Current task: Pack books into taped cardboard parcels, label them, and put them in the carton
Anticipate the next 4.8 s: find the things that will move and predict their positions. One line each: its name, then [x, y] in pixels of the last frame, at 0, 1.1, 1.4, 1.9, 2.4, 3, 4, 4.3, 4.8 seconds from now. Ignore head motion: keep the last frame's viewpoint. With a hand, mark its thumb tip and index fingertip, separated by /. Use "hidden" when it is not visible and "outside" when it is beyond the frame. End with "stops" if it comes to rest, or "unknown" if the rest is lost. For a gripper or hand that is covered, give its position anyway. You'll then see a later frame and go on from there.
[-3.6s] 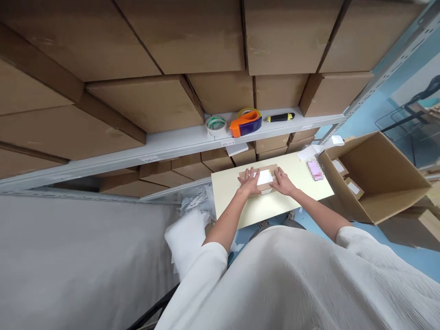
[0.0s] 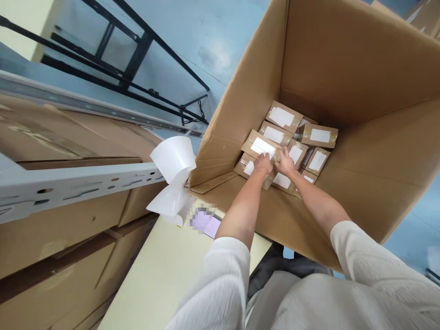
small labelled cardboard parcel: [261, 148] [270, 153] [270, 153] [270, 153] [270, 153] [270, 153] hidden hidden hidden
left hand: [272, 166]/[268, 155] [276, 179]/[278, 166] [281, 198]/[284, 183] [291, 234]/[291, 213] [247, 310]/[245, 283] outside outside outside outside
right hand: [273, 163]/[277, 147] [303, 174]/[301, 164] [310, 193]/[305, 184] [317, 219]/[307, 210] [265, 283]/[253, 272] outside outside outside outside

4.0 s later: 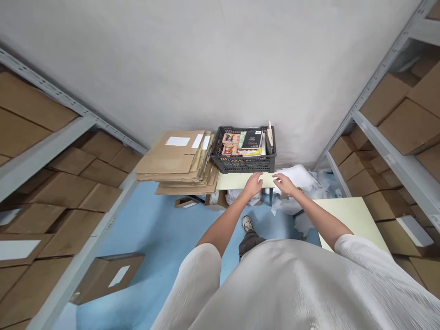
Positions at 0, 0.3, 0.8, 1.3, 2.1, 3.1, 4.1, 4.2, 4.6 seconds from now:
small pink paperback book: [231, 139] [231, 139] [231, 139] [231, 140] [227, 142] [288, 172] [351, 233] [351, 231] [357, 227]
left hand: [261, 180]/[265, 174] [242, 165]/[247, 159] [226, 148]/[231, 144] [227, 146]/[231, 140] [220, 136]/[224, 137] [282, 161]/[289, 163] [354, 224]/[350, 227] [354, 222]/[350, 227] [350, 219]/[349, 223]
right hand: [274, 180]/[271, 177] [255, 165]/[252, 162] [236, 149]/[234, 148] [234, 147]/[232, 146] [228, 144]/[229, 133] [297, 169]/[297, 166] [364, 244]/[359, 241] [364, 243]/[359, 239] [360, 239]/[356, 235]

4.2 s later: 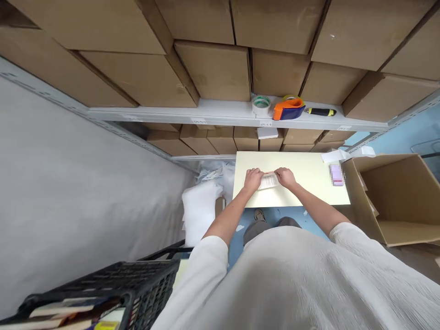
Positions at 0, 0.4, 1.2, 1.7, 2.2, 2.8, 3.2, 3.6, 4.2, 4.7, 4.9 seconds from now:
small pink paperback book: [268, 180] [264, 168] [264, 172] [264, 172] [265, 172] [257, 170] [258, 173] [258, 172] [258, 172] [253, 171] [247, 173]
left hand: [261, 175]/[264, 178] [258, 173]/[261, 173] [260, 184]/[261, 178] [263, 188]/[266, 180] [264, 188]/[265, 179] [253, 177]/[256, 174] [253, 182]/[254, 176] [257, 186]/[256, 178] [259, 188]/[257, 180] [254, 176]/[248, 170] [248, 177]/[242, 171]
right hand: [277, 173]/[274, 174] [274, 171]/[270, 171] [265, 180]/[263, 177] [266, 178]/[268, 173] [267, 172]/[269, 172] [263, 174]/[262, 172] [264, 178]/[263, 175] [262, 176]/[264, 173] [261, 175]/[264, 174] [259, 169]/[255, 173] [254, 179]/[252, 178]

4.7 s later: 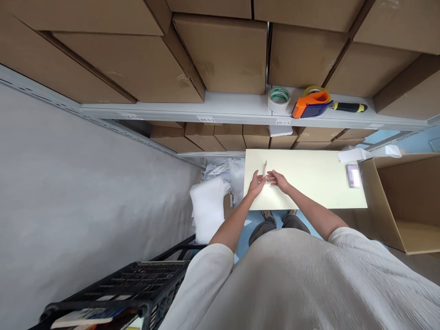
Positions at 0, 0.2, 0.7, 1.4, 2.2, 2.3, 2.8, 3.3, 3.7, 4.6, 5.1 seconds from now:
small pink paperback book: [265, 171] [258, 173] [258, 170] [254, 160] stops
black and yellow utility knife: [349, 107] [349, 107] [349, 107] [349, 107] [349, 107] [349, 107] [343, 106] [351, 113] [342, 175] [345, 190] [345, 190]
left hand: [265, 177]/[258, 170] [258, 177]/[252, 170] [258, 195]/[259, 182] [258, 184]/[256, 171] [280, 180]/[280, 170] [286, 179]/[287, 169] [300, 186]/[300, 177] [304, 183]/[305, 176] [307, 188]/[309, 182] [301, 188]/[302, 182] [286, 190]/[287, 184]
right hand: [271, 170]/[266, 173] [265, 180]/[263, 178] [270, 194]/[263, 182] [264, 185]/[258, 171] [328, 154]/[323, 147] [340, 145]/[336, 136] [346, 112]/[344, 107] [354, 125]/[353, 119] [341, 182]/[342, 180] [344, 157]/[339, 155] [316, 112]/[313, 97]

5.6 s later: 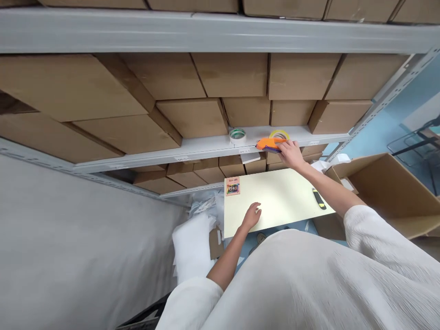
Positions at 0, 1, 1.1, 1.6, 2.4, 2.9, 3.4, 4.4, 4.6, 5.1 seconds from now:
orange and blue tape dispenser: [273, 142] [310, 198] [309, 198] [307, 196] [309, 199] stops
left hand: [259, 210]/[261, 205] [280, 223]/[281, 219] [281, 223]/[281, 218] [271, 223]/[271, 218] [211, 262]/[208, 255] [197, 260]/[194, 256] [201, 247]/[198, 247] [207, 239]/[204, 241] stops
right hand: [278, 153]/[276, 147] [308, 205]/[308, 202] [307, 205]/[307, 202] [302, 200]/[305, 198] [218, 231]/[218, 229] [198, 234]/[198, 234] [199, 229]/[199, 229] [204, 228]/[202, 227] [205, 224]/[204, 222] [200, 219]/[202, 212]

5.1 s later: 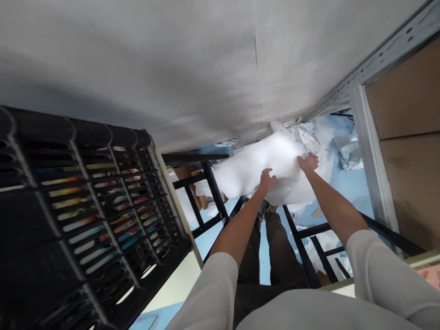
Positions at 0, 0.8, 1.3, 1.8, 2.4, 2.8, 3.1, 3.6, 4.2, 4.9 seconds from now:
small pink paperback book: [429, 276] [429, 276] [429, 276] [429, 276] [429, 276] [429, 276] [429, 276] [429, 276] [413, 276] [421, 279]
white foam wrapping sheet: [261, 163] [262, 164] [271, 168] [302, 192] [382, 313] [369, 323] [364, 316] [363, 310] [349, 290] [343, 282]
left hand: [274, 177]/[273, 170] [272, 178]/[272, 171] [281, 180]/[282, 173] [292, 217]/[300, 206] [349, 325]/[364, 303] outside/[348, 321] outside/[341, 315] [345, 323]/[353, 302] [338, 307]/[362, 297] [332, 296]/[356, 291]
right hand: [298, 156]/[306, 154] [299, 153]/[302, 152] [306, 157]/[300, 152] [347, 199]/[350, 181] outside outside outside outside [392, 270]/[390, 269] [403, 276]/[406, 278]

